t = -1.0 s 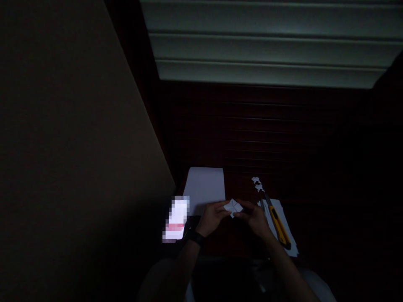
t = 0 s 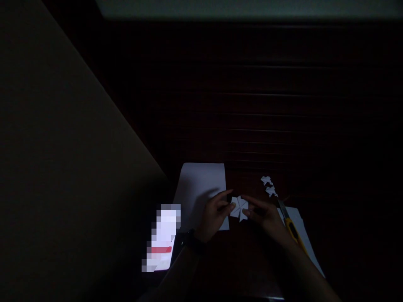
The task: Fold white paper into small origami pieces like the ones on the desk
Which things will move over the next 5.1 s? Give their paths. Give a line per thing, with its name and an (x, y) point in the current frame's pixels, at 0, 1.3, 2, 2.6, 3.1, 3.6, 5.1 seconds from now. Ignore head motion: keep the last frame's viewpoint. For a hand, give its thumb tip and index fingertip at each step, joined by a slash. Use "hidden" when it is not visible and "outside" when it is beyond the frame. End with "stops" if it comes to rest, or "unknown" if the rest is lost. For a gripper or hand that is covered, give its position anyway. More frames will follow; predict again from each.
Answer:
folded white origami paper: (239, 208) (239, 207) (239, 207) (238, 205) (237, 200) (239, 204) (239, 206)
left hand: (235, 206)/(233, 191) (241, 216)/(241, 199) (239, 211)/(237, 197) (238, 213)/(237, 205) (235, 207)/(237, 200) (237, 210)/(237, 205) (235, 206)/(235, 199)

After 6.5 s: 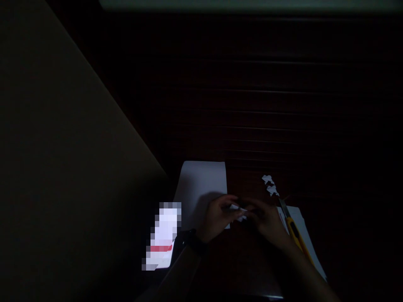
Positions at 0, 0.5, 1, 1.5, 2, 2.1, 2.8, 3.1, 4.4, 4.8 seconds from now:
folded white origami paper: (241, 212) (240, 209) (239, 203) (239, 199) (240, 200) (241, 200) (241, 206) stops
left hand: (242, 212)/(238, 199) (237, 204)/(238, 201) (238, 208)/(241, 203) (237, 208)/(239, 203) (240, 211)/(241, 205) (240, 211)/(240, 204) (241, 220)/(240, 214) (241, 221)/(240, 217) (240, 213)/(231, 209) (240, 215)/(226, 209)
right hand: (247, 209)/(245, 197) (245, 206)/(241, 209) (246, 207)/(241, 204) (246, 210)/(242, 201) (247, 210)/(245, 204) (247, 210)/(246, 206) (247, 218)/(246, 214) (247, 221)/(245, 215) (246, 211)/(254, 207) (245, 212)/(250, 200)

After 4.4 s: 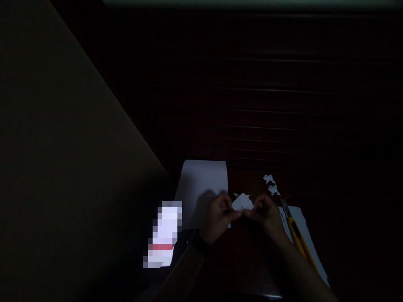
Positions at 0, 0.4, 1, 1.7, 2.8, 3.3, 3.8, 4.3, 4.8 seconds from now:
left hand: (241, 213)/(232, 209) (242, 214)/(227, 208) (244, 210)/(235, 198) (244, 210)/(240, 201) (240, 207)/(241, 208) (243, 211)/(238, 200) stops
right hand: (247, 211)/(256, 207) (247, 211)/(251, 200) (247, 212)/(255, 201) (244, 218)/(248, 198) (242, 215)/(247, 200) (248, 208)/(255, 198) (247, 208)/(253, 198) (247, 220)/(248, 196) (248, 217)/(250, 198)

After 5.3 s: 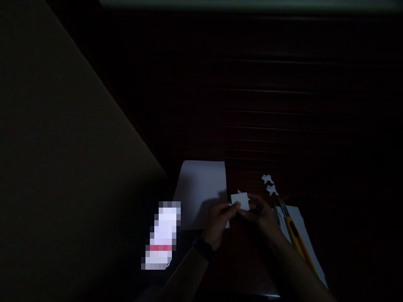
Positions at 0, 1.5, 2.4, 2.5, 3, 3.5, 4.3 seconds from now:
folded white origami paper: (240, 201) (240, 216) (241, 209) (241, 209) (241, 205) (240, 203) (239, 201)
left hand: (237, 206)/(241, 208) (240, 210)/(240, 211) (240, 215)/(237, 201) (240, 215)/(237, 201) (239, 211)/(236, 201) (237, 208)/(235, 201) (237, 207)/(236, 199)
right hand: (243, 211)/(246, 196) (247, 228)/(240, 219) (247, 220)/(243, 216) (246, 220)/(244, 216) (248, 213)/(247, 212) (249, 209)/(248, 208) (248, 210)/(250, 204)

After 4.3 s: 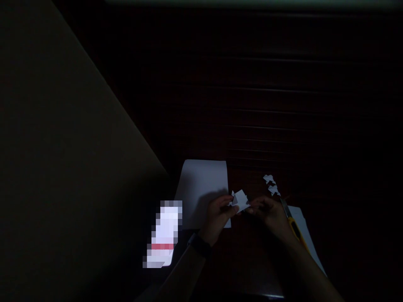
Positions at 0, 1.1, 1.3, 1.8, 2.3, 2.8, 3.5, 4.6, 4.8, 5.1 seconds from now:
left hand: (239, 207)/(237, 199) (245, 208)/(239, 193) (242, 205)/(237, 189) (245, 210)/(240, 203) (245, 212)/(237, 201) (242, 207)/(236, 200) (241, 206)/(235, 200) (238, 204)/(233, 197) (238, 204)/(232, 197) (241, 207)/(234, 199)

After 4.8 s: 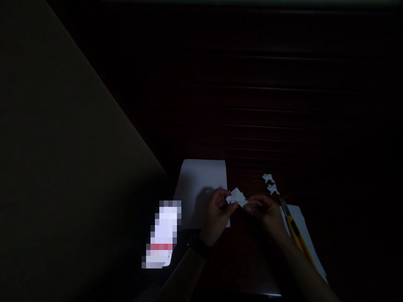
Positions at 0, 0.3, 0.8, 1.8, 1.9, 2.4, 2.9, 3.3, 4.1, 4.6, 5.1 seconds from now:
folded white origami paper: (237, 198) (237, 199) (239, 202) (237, 205) (236, 205) (236, 203) (238, 202) (240, 195) (243, 218) (240, 216) (245, 209)
left hand: (237, 203)/(231, 197) (240, 206)/(233, 198) (240, 208)/(233, 196) (242, 213)/(234, 197) (241, 212)/(234, 197) (240, 209)/(233, 196) (238, 210)/(232, 193) (240, 205)/(240, 199) (244, 216)/(240, 218) (244, 218)/(239, 212) (243, 215)/(239, 201)
right hand: (247, 207)/(249, 201) (246, 205)/(250, 204) (247, 207)/(254, 207) (245, 210)/(251, 209) (244, 210)/(250, 209) (244, 209)/(249, 207) (245, 209)/(254, 209) (247, 206)/(252, 207) (246, 206)/(244, 217) (243, 210)/(241, 217) (248, 202)/(249, 210)

